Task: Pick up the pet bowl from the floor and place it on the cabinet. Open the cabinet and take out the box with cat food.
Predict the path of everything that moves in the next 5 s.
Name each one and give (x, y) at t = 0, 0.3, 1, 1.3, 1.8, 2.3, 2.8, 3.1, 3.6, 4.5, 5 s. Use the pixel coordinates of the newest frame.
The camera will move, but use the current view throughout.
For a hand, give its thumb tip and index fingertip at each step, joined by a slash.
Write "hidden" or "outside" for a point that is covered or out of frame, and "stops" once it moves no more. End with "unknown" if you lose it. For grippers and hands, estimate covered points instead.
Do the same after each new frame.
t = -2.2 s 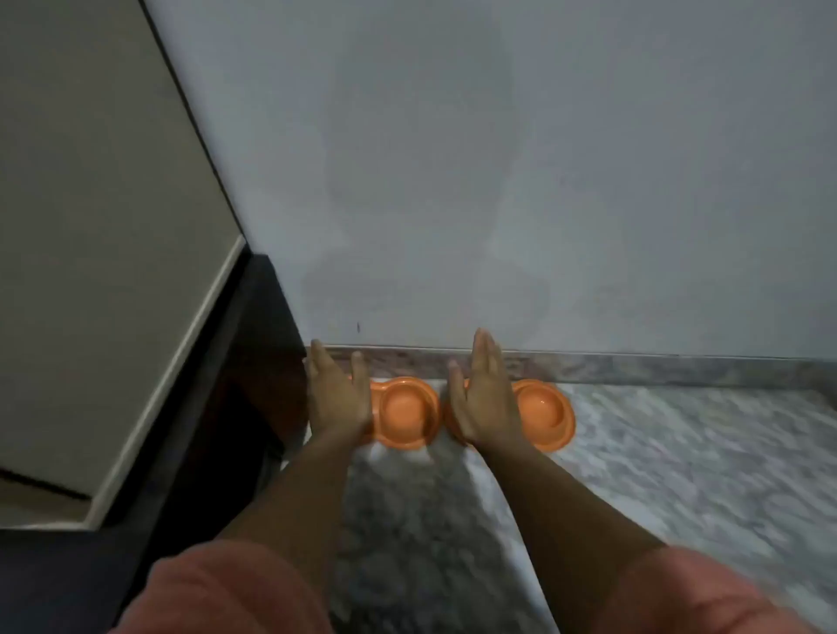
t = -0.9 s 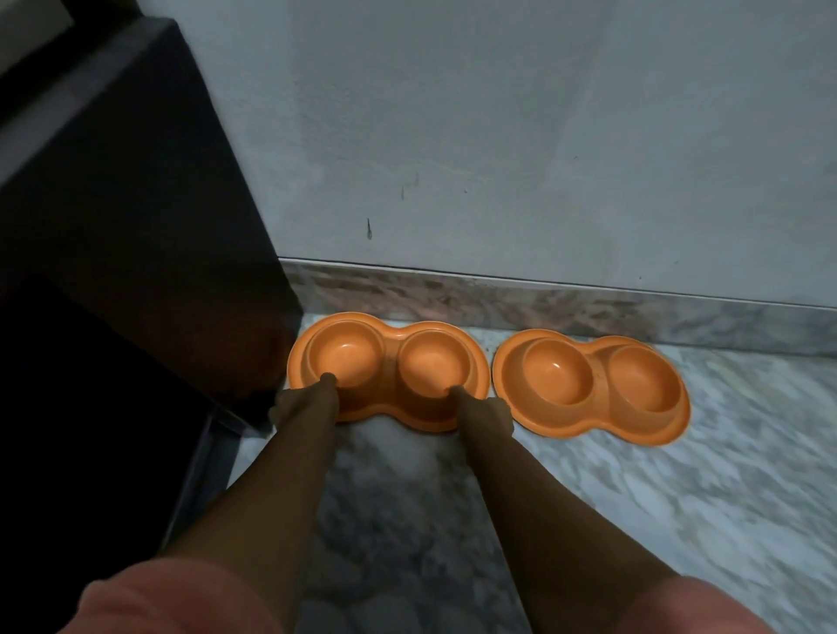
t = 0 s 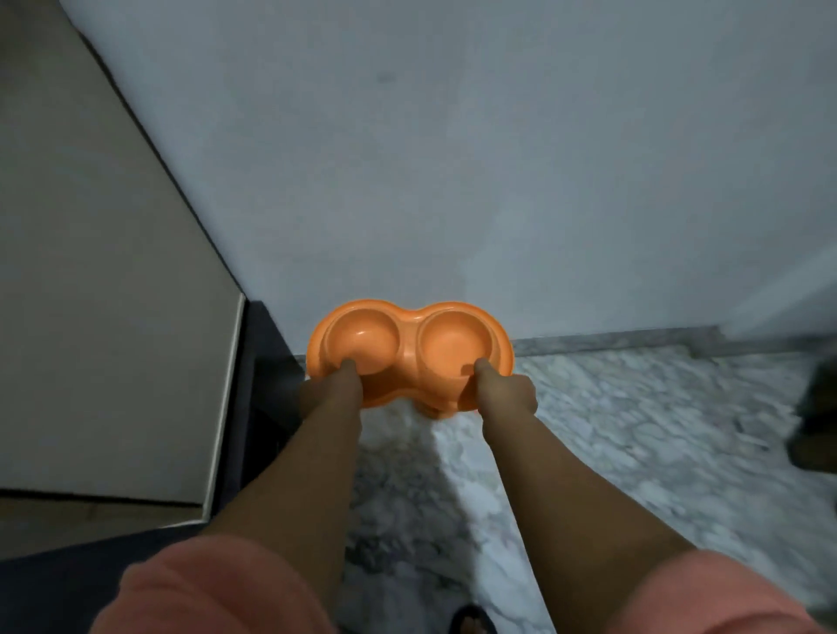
orange double pet bowl: (409, 354) (476, 256) hidden hidden hidden hidden hidden hidden outside stops
left hand: (350, 362)/(324, 385) (315, 264)/(269, 308) unknown
right hand: (472, 361)/(490, 381) (625, 283)/(625, 339) unknown

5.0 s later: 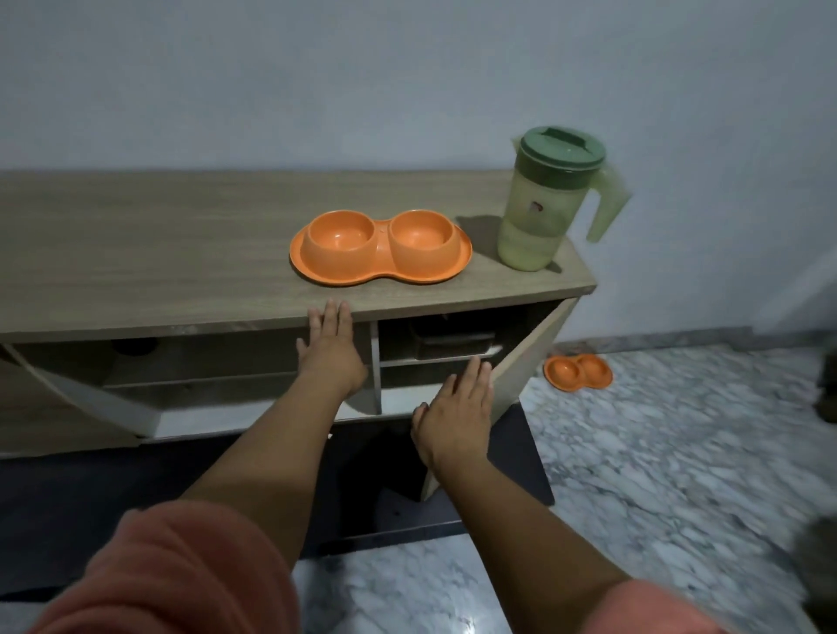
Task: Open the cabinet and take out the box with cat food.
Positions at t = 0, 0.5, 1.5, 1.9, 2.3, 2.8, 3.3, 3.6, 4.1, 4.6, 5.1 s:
wooden cabinet door: (507, 379) (557, 404) (606, 411) stops
clear plastic cat food box: (452, 337) (452, 337) (452, 337) (450, 345) (451, 338) (457, 365) (465, 392) (425, 298) (374, 139) (368, 151) (362, 162)
clear blue-rimmed lid with label: (452, 324) (452, 324) (452, 324) (454, 319) (453, 311) (459, 337) (465, 361) (427, 249) (376, 105) (368, 132) (363, 150)
left hand: (344, 367)/(337, 296) (354, 365)/(338, 298) (424, 352)/(405, 336) (420, 333)/(405, 334) (423, 324)/(422, 329) (424, 346)/(408, 342) (406, 393)/(397, 390) (346, 275)/(349, 274) (316, 105)/(326, 145) (332, 148)/(338, 146) (320, 160)/(331, 169)
right hand: (426, 395)/(459, 363) (549, 425)/(580, 395) (493, 368)/(520, 356) (484, 341)/(504, 333) (482, 326)/(492, 325) (487, 357)/(493, 355) (519, 388)/(525, 379) (508, 288)/(504, 296) (430, 123)/(436, 142) (397, 142)/(401, 159) (411, 149)/(406, 168)

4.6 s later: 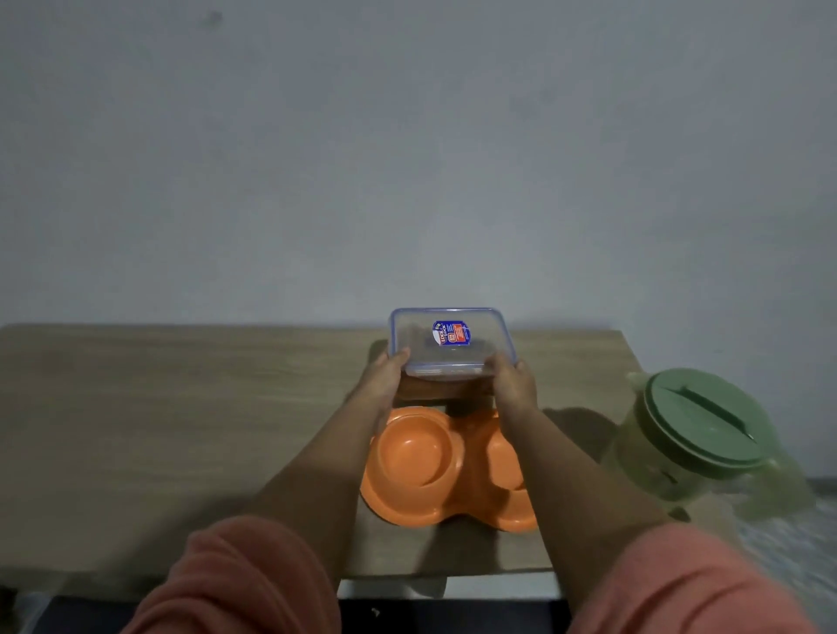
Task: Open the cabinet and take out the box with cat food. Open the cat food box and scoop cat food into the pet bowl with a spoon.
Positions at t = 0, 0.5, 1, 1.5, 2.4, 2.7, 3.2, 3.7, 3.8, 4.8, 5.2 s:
clear plastic cat food box: (451, 363) (440, 351) stops
clear blue-rimmed lid with label: (451, 335) (442, 333) (443, 338) (445, 336) (446, 336) (431, 310) (312, 357) (280, 427) (282, 426) (274, 428) (274, 428)
left hand: (410, 351)/(417, 343) (394, 342)/(405, 348) (380, 317)/(374, 325) (419, 295)/(414, 310) (441, 290)/(429, 303) (413, 265)/(406, 273) (266, 329)/(272, 341) (238, 422)/(241, 436) (240, 424)/(243, 434) (373, 327)/(385, 354) (381, 328)/(394, 350)
right hand: (484, 351)/(486, 361) (494, 335)/(487, 348) (498, 330)/(496, 340) (469, 342)/(496, 374) (447, 349)/(454, 373) (444, 326)/(479, 355) (346, 364)/(359, 371) (299, 415)/(317, 424) (301, 416)/(319, 425) (483, 356)/(493, 353) (496, 354)/(493, 356)

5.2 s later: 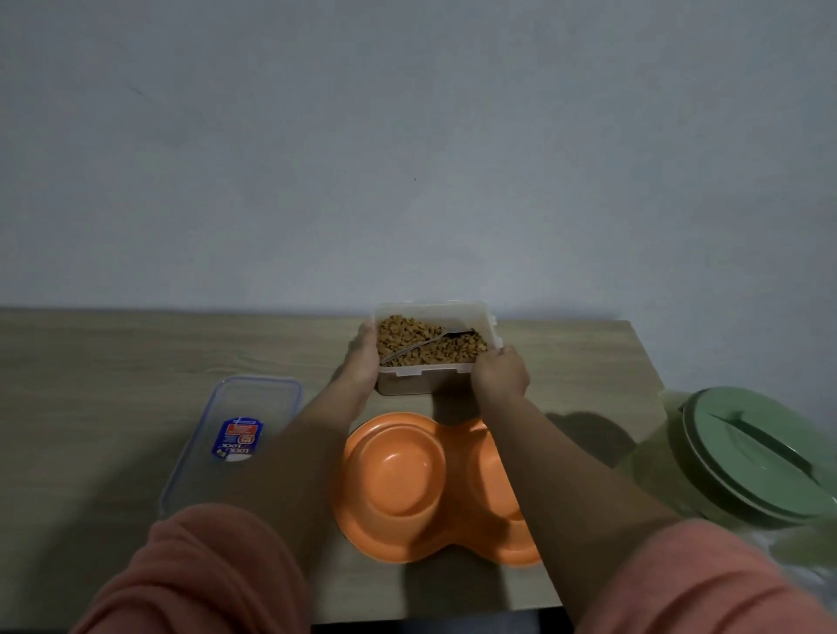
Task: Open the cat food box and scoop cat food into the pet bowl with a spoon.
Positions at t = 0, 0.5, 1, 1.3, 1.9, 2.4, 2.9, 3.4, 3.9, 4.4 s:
clear plastic cat food box: (433, 349) (424, 362) (388, 434) (387, 448) (357, 451) (331, 449) (308, 448) (298, 449) (283, 437) (281, 447)
metal spoon: (425, 342) (415, 353) (382, 408) (354, 453) (398, 377) (428, 379) (418, 394) (406, 384) (464, 388) (453, 443)
left hand: (361, 319)/(377, 340) (369, 328)/(386, 337) (293, 383)/(330, 379) (290, 388)/(335, 387) (252, 396)/(283, 382) (209, 425)/(248, 376) (202, 429)/(214, 404) (211, 456)/(193, 441) (215, 468)/(189, 465) (217, 479)/(185, 475)
right hand: (496, 354)/(491, 354) (507, 360)/(494, 363) (486, 388)/(492, 337) (362, 457)/(334, 442) (379, 333)/(384, 346) (470, 349)/(434, 374) (475, 380)/(448, 403) (474, 373)/(448, 387) (530, 380)/(502, 392) (475, 429)/(464, 433)

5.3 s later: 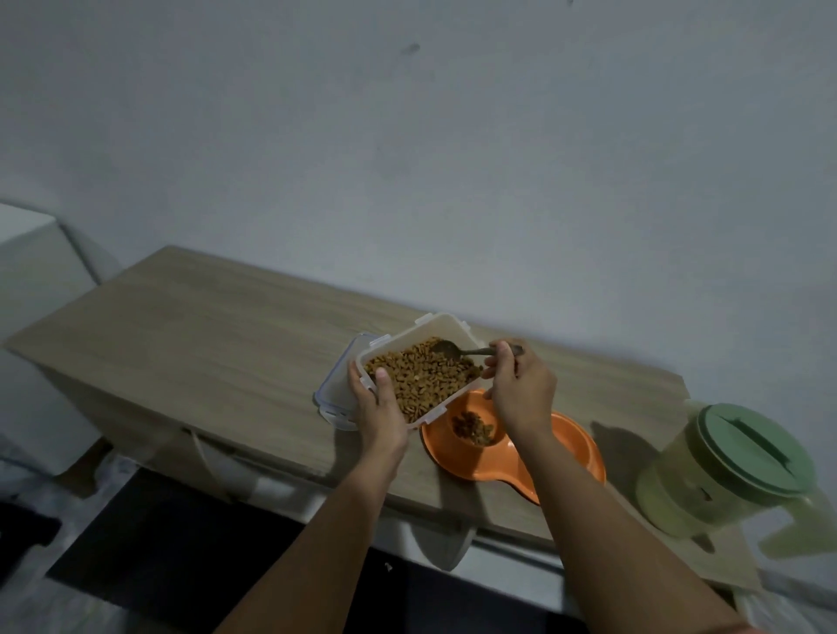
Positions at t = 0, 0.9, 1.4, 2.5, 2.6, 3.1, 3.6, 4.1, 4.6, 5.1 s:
clear plastic cat food box: (421, 373) (425, 374) (416, 369) (418, 367) (418, 367) (417, 369) (418, 374) (419, 368) (404, 364) (406, 361)
metal spoon: (476, 352) (481, 372) (497, 359) (500, 340) (486, 344) (463, 369) (477, 364) (491, 359) (530, 387) (524, 355)
right hand: (502, 341)/(486, 344) (518, 374)/(504, 377) (542, 366)/(535, 365) (535, 335)/(517, 336) (521, 337)/(504, 339) (502, 356)/(477, 374) (521, 364)/(502, 368) (536, 361)/(520, 363) (576, 389)/(555, 394) (553, 358)/(541, 354)

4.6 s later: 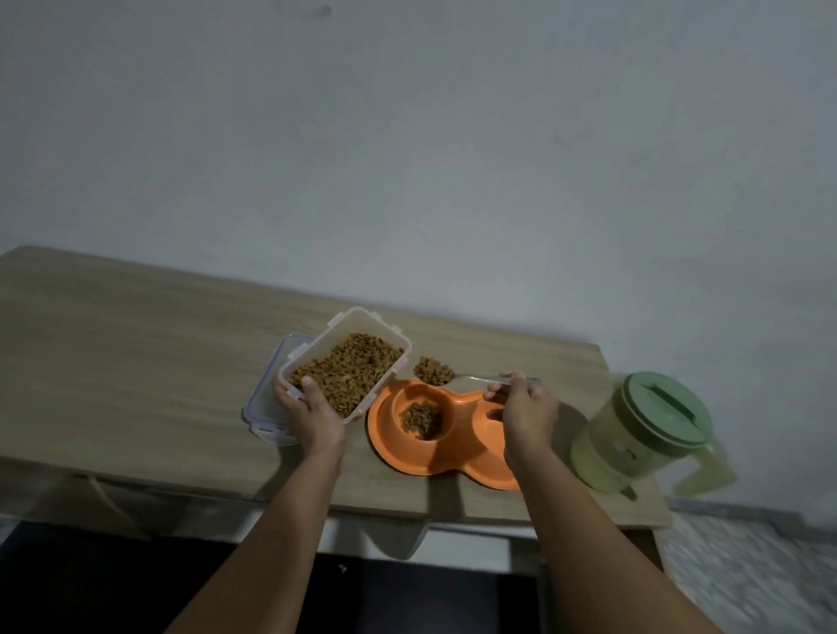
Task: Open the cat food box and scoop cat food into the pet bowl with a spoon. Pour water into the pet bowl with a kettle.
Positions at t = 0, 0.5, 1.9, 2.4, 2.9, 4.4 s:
clear plastic cat food box: (344, 366) (346, 364) (366, 368) (448, 331) (460, 326) (459, 328)
metal spoon: (476, 378) (472, 349) (363, 361) (440, 328) (453, 323) (464, 326)
left hand: (303, 377)/(275, 376) (304, 373)/(276, 369) (315, 339)/(307, 336) (424, 316)/(413, 317) (427, 308)/(421, 314) (469, 362)/(464, 355)
right hand: (519, 374)/(500, 381) (500, 350)/(487, 346) (429, 348)/(452, 330) (503, 337)/(489, 345) (511, 330)/(499, 337) (651, 351)/(629, 360)

